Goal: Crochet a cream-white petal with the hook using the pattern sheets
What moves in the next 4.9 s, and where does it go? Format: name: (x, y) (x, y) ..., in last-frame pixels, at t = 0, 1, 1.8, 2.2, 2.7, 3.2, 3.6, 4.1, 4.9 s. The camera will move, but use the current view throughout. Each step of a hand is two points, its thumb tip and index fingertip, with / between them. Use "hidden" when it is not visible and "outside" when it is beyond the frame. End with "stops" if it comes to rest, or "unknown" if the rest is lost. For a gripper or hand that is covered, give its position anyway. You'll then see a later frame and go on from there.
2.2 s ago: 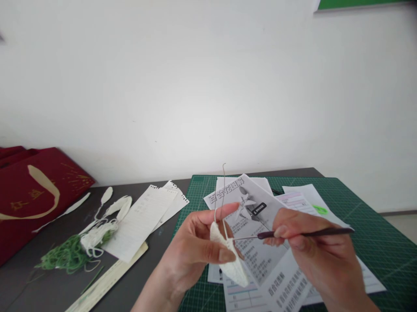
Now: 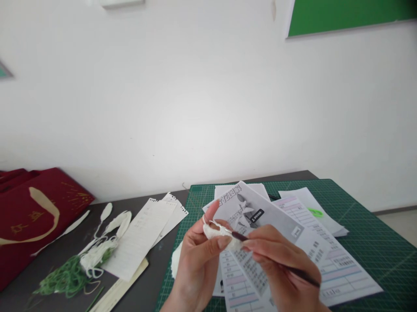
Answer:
dark-handled crochet hook: (267, 255) (274, 233) (255, 228) (260, 223) (262, 223) (257, 224) (259, 223) (257, 221) (252, 226)
cream-white crocheted petal on wire: (222, 236) (220, 264) (229, 234) (235, 233) (236, 230) (233, 229) (237, 235) (237, 236) (233, 240)
left hand: (227, 235)/(219, 204) (222, 271)/(224, 227) (231, 225)/(229, 221) (219, 224)/(227, 221) (229, 228)/(231, 214) (232, 229)/(228, 212) (235, 233)/(230, 217) (235, 232)/(225, 212) (233, 237)/(217, 214)
right hand: (255, 256)/(252, 248) (276, 227)/(271, 228) (243, 232)/(247, 223) (248, 226)/(255, 220) (249, 226)/(258, 222) (256, 225)/(253, 220) (258, 222)/(256, 216) (258, 219)/(253, 215) (248, 234)/(251, 220)

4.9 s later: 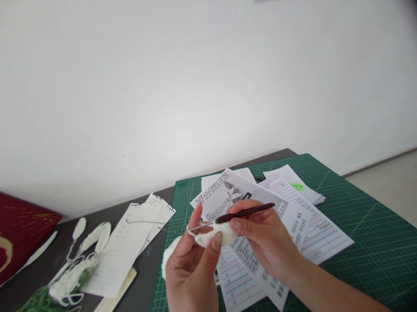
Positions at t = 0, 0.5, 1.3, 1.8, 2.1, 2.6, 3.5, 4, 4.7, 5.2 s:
dark-handled crochet hook: (235, 216) (239, 217) (241, 220) (239, 219) (240, 219) (240, 221) (242, 222) stops
right hand: (231, 225)/(234, 210) (233, 225)/(237, 215) (233, 229)/(240, 218) (240, 220)/(238, 213) (244, 219)/(239, 213) (239, 232)/(237, 218) (236, 238)/(233, 220) (239, 231)/(234, 219) (241, 232)/(236, 216) (234, 239)/(232, 218)

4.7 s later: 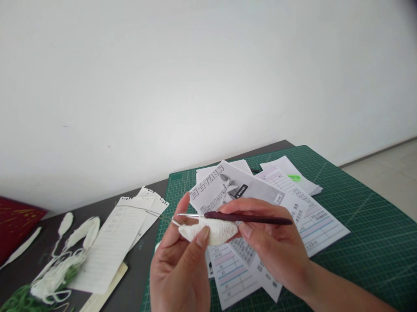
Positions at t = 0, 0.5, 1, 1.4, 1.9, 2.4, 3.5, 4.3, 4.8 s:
dark-handled crochet hook: (237, 218) (237, 218) (237, 219) (237, 219) (239, 220) (239, 221) (241, 222) (246, 224) (244, 221)
left hand: (201, 221)/(187, 198) (202, 222)/(186, 199) (205, 222)/(186, 199) (206, 221)/(186, 197) (208, 225)/(184, 200) (208, 226)/(184, 199) (210, 224)/(189, 201) (216, 226)/(198, 200) (212, 229)/(198, 200)
right hand: (234, 227)/(228, 209) (227, 234)/(224, 211) (228, 232)/(227, 213) (227, 233)/(227, 214) (227, 233)/(228, 219) (227, 232)/(227, 222) (227, 233)/(227, 224) (227, 234)/(226, 224) (226, 234)/(228, 219)

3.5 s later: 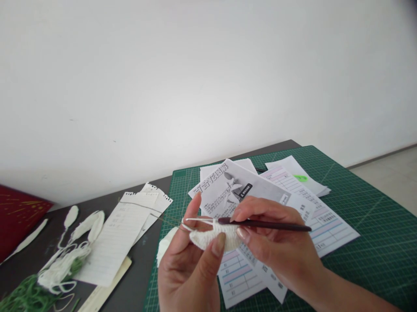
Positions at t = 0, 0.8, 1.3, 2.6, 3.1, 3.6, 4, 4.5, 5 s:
left hand: (218, 225)/(196, 199) (225, 227)/(205, 198) (220, 230)/(204, 198) (228, 229)/(205, 202) (229, 230)/(205, 202) (227, 231)/(201, 200) (228, 233)/(202, 200) (229, 236)/(203, 202) (225, 235)/(202, 202)

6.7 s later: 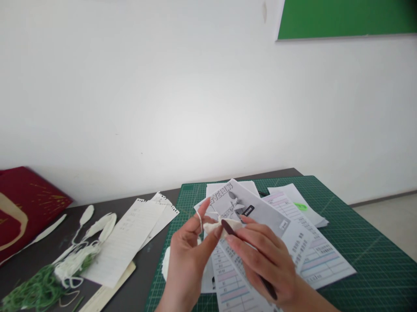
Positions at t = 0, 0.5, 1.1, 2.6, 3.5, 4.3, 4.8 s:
dark-handled crochet hook: (245, 252) (240, 216) (257, 215) (258, 253) (264, 260) (291, 245) (291, 240)
cream-white crocheted petal on wire: (222, 229) (224, 240) (232, 251) (217, 226) (218, 224) (231, 256) (232, 274)
left hand: (222, 223)/(212, 202) (224, 232)/(215, 206) (233, 242)/(224, 213) (217, 227)/(206, 204) (218, 223)/(213, 202) (230, 254)/(229, 222) (234, 272)/(236, 233)
right hand: (244, 256)/(230, 245) (245, 209)/(241, 209) (265, 205)/(258, 215) (247, 244)/(230, 238) (253, 249)/(236, 245) (281, 251)/(265, 249) (285, 249)/(272, 249)

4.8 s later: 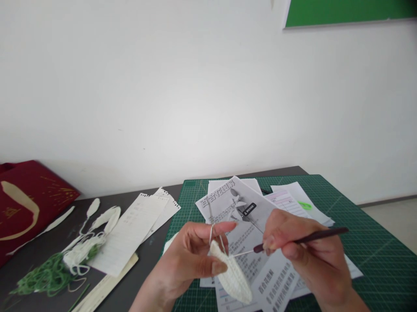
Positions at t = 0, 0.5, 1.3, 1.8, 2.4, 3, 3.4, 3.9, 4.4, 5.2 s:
dark-handled crochet hook: (293, 242) (254, 214) (246, 217) (252, 259) (264, 226) (276, 249) (277, 250) (269, 232) (254, 221) (258, 228)
cream-white crocheted petal on wire: (230, 273) (225, 233) (217, 224) (223, 222) (217, 239) (215, 268) (217, 270) (218, 268) (217, 236) (217, 238)
left hand: (232, 271)/(236, 232) (221, 234)/(223, 222) (218, 228)/(212, 204) (220, 223)/(208, 196) (212, 236)/(210, 199) (209, 262)/(222, 216) (209, 265)/(222, 217) (216, 266)/(220, 219) (220, 236)/(223, 215) (211, 237)/(210, 206)
right hand: (286, 251)/(272, 250) (254, 205)/(246, 210) (244, 210)/(237, 210) (245, 255)/(232, 247) (258, 230)/(253, 223) (266, 254)/(256, 257) (269, 258)/(257, 258) (269, 232)/(262, 231) (252, 217)/(244, 216) (252, 231)/(247, 225)

